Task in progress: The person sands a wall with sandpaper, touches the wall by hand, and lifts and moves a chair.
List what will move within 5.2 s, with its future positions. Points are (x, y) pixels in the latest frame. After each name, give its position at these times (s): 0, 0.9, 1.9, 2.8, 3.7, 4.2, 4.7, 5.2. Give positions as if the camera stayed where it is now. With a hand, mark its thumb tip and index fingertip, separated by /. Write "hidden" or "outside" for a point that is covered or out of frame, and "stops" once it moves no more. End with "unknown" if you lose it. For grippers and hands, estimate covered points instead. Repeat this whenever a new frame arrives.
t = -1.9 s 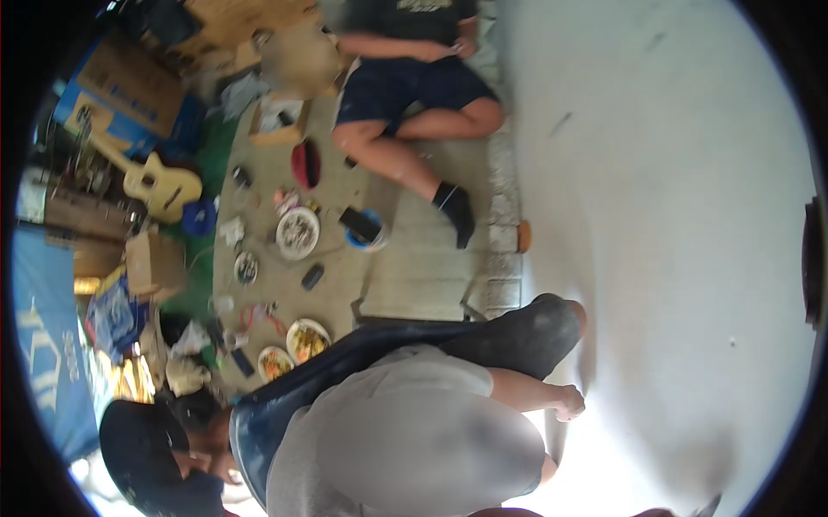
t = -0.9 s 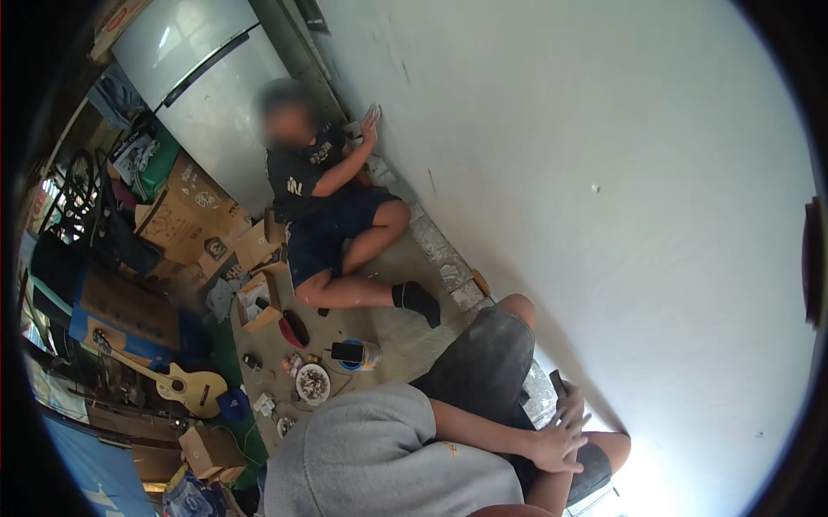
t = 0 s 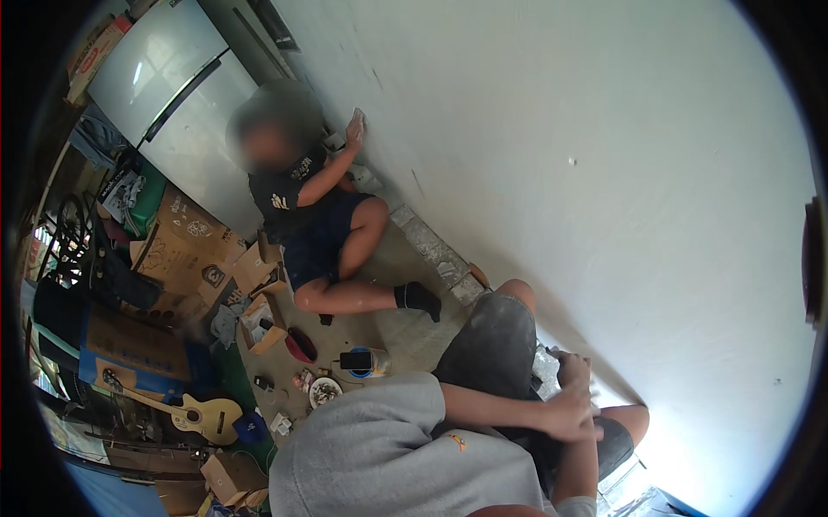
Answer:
folded piece of sandpaper: (558, 354) (559, 327) (567, 338) hidden hidden hidden hidden (773, 183)
left hand: (591, 455)/(596, 436) (598, 402)/(598, 371) (586, 439)/(617, 402) (573, 317)/(550, 333) (567, 299)/(549, 323) stops
right hand: (567, 364)/(555, 353) (568, 344)/(568, 330) (589, 357)/(583, 341) unknown

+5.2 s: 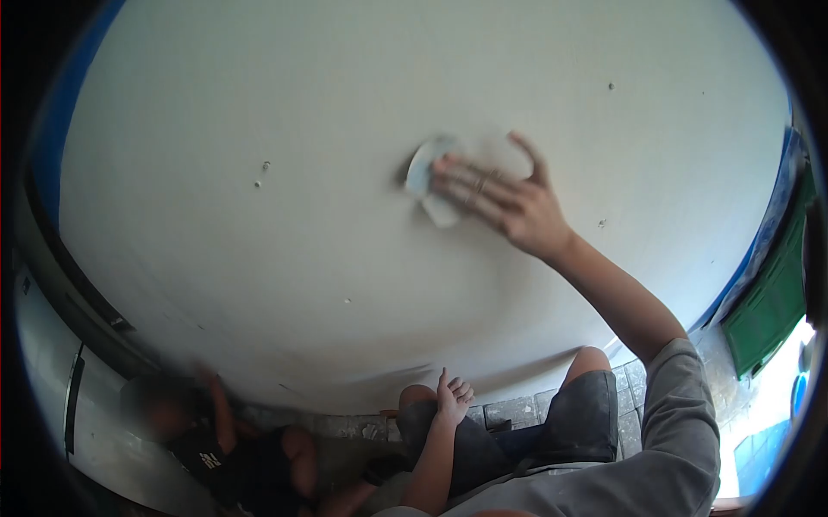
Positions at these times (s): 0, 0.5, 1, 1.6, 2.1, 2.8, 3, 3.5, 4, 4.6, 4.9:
folded piece of sandpaper: (436, 178) (479, 376) (496, 411) (493, 411) (498, 410) (510, 413) (511, 413) (510, 411) (512, 410) (516, 408) (509, 410)
left hand: (442, 368)/(450, 392) (411, 352)/(407, 342) (516, 261)/(538, 219) (264, 164)/(242, 174) (307, 318)/(317, 331) (429, 378)/(413, 383) (424, 379)/(417, 380) (423, 378)/(418, 378) (419, 380)/(416, 378) (414, 377)/(409, 377) (413, 375)/(409, 377)
right hand: (486, 196)/(457, 178) (504, 387)/(486, 378) (507, 407)/(499, 404) (501, 408)/(495, 404) (505, 409)/(498, 406) (516, 412)/(509, 410) (516, 410)/(510, 410) (516, 412)/(509, 411) (518, 411)/(511, 409) (520, 406)/(514, 407) (512, 409)/(505, 409)

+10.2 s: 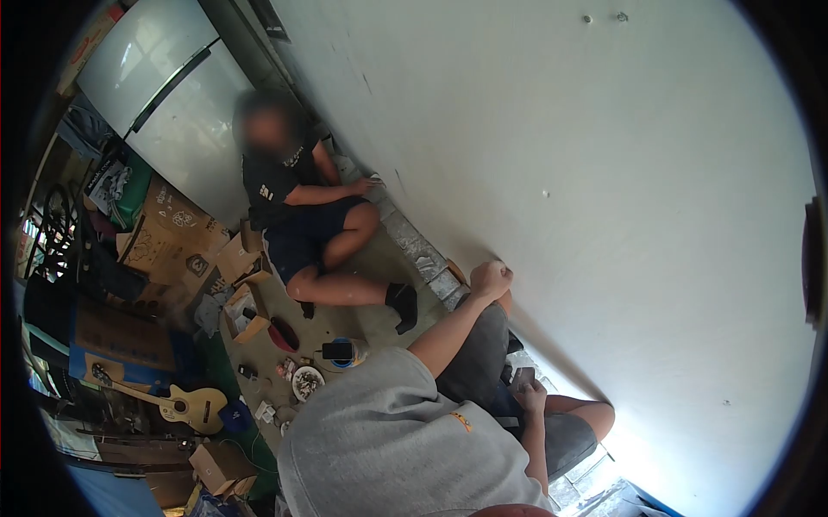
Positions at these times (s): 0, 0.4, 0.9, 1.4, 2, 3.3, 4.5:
left hand: (507, 271)/(502, 274) (508, 273)/(503, 277) (511, 275)/(505, 279) (537, 326)/(525, 328) (539, 362)/(535, 358) (519, 306)/(540, 320) (521, 306)/(540, 321)
right hand: (525, 384)/(522, 378) (526, 392)/(522, 386) (524, 395)/(525, 389) (524, 385)/(524, 379) (541, 370)/(538, 363) unknown

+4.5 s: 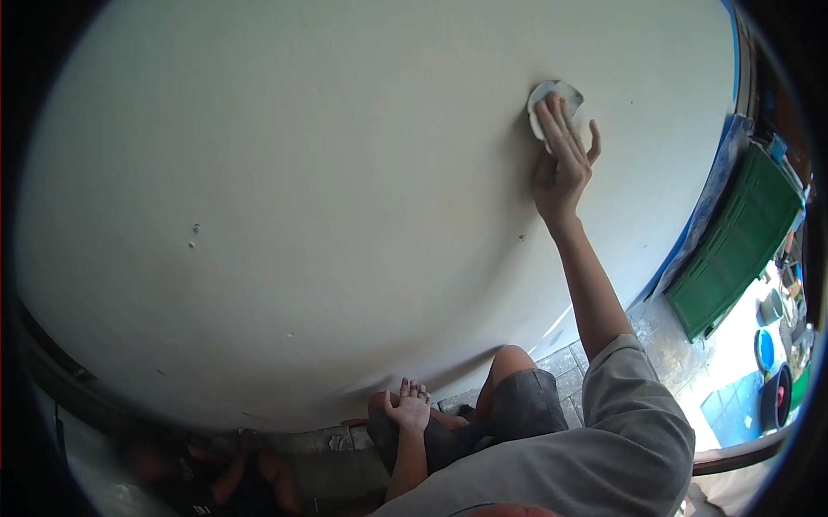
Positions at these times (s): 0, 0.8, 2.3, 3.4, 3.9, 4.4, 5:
folded piece of sandpaper: (554, 107) (500, 138) (445, 285) (456, 373) (497, 387) (491, 409) (509, 394)
left hand: (385, 390)/(406, 381) (385, 389)/(406, 380) (404, 383)/(422, 376) (441, 388)/(444, 377) (483, 400)/(482, 376) (487, 408)/(512, 410) (509, 410)/(516, 422)
right hand: (560, 146)/(549, 108) (527, 156)/(492, 128) (467, 300)/(449, 289) (472, 384)/(455, 390) (525, 366)/(495, 358) (545, 359)/(542, 338) (552, 340)/(508, 335)

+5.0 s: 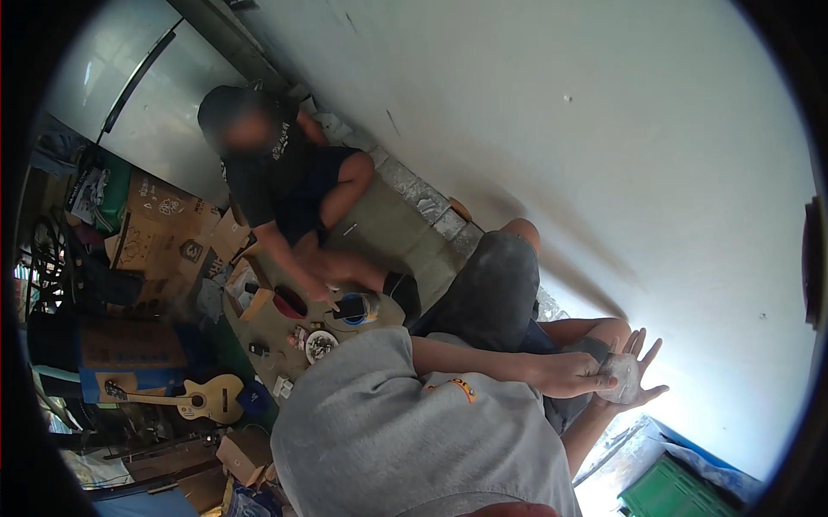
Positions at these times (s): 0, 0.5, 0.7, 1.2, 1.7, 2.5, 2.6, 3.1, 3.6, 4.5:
folded piece of sandpaper: (620, 377) (622, 381) (618, 390) (614, 402) (625, 399) (631, 398) (633, 401) (629, 372) (629, 353) (602, 341)
left hand: (608, 389)/(588, 396) (603, 391)/(600, 384) (591, 403)/(599, 393) (591, 419)/(601, 406) (605, 424)/(610, 408) (613, 422)/(619, 404) (614, 422)/(619, 406) (622, 378)/(617, 381) (618, 377)/(632, 351) (588, 374)/(605, 351)
right hand: (666, 385)/(659, 336) (663, 365)/(642, 315) (664, 371)/(645, 322) (670, 373)/(650, 324) unknown

